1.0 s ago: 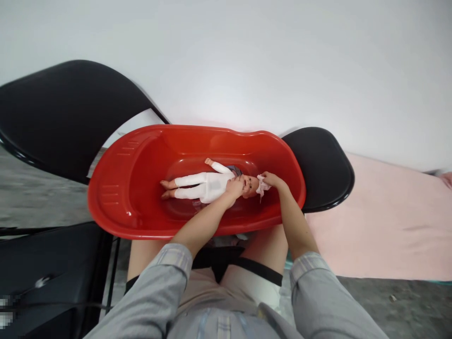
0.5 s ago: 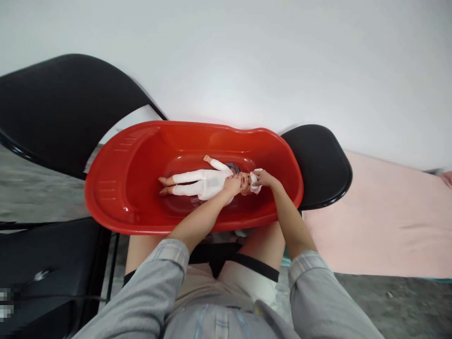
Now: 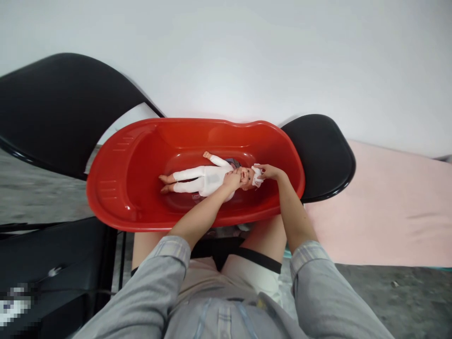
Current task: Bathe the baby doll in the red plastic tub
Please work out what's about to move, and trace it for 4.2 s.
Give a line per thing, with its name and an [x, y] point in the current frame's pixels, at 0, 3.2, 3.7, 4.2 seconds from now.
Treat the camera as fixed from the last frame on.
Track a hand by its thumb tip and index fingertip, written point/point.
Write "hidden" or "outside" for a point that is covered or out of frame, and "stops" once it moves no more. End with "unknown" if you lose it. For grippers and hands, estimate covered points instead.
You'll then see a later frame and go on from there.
small white washcloth: [258, 176] hidden [243, 185] [229, 173]
left hand: [243, 182]/[241, 169] [240, 188]/[240, 166] [244, 185]/[249, 172] [234, 173]/[228, 164]

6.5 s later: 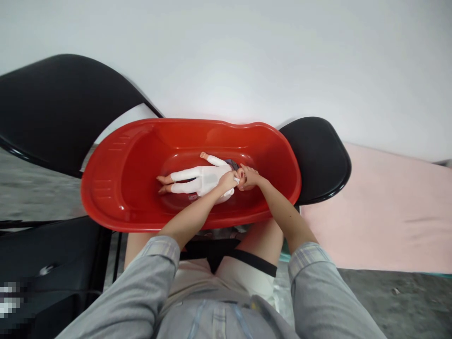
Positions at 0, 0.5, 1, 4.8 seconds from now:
small white washcloth: [234, 182] [229, 178] [230, 176] [206, 166]
left hand: [235, 183]/[239, 180] [230, 173]/[233, 169] [228, 169]/[226, 169] [186, 185]/[184, 172]
right hand: [242, 189]/[239, 165] [242, 190]/[239, 165] [241, 190]/[239, 165] [209, 168]/[208, 164]

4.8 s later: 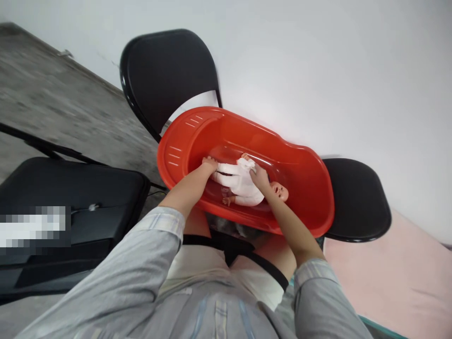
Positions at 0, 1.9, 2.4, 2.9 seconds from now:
small white washcloth: [247, 167] [233, 167] [243, 174] [253, 182]
right hand: [251, 170]/[249, 166] [231, 172]/[229, 166] unknown

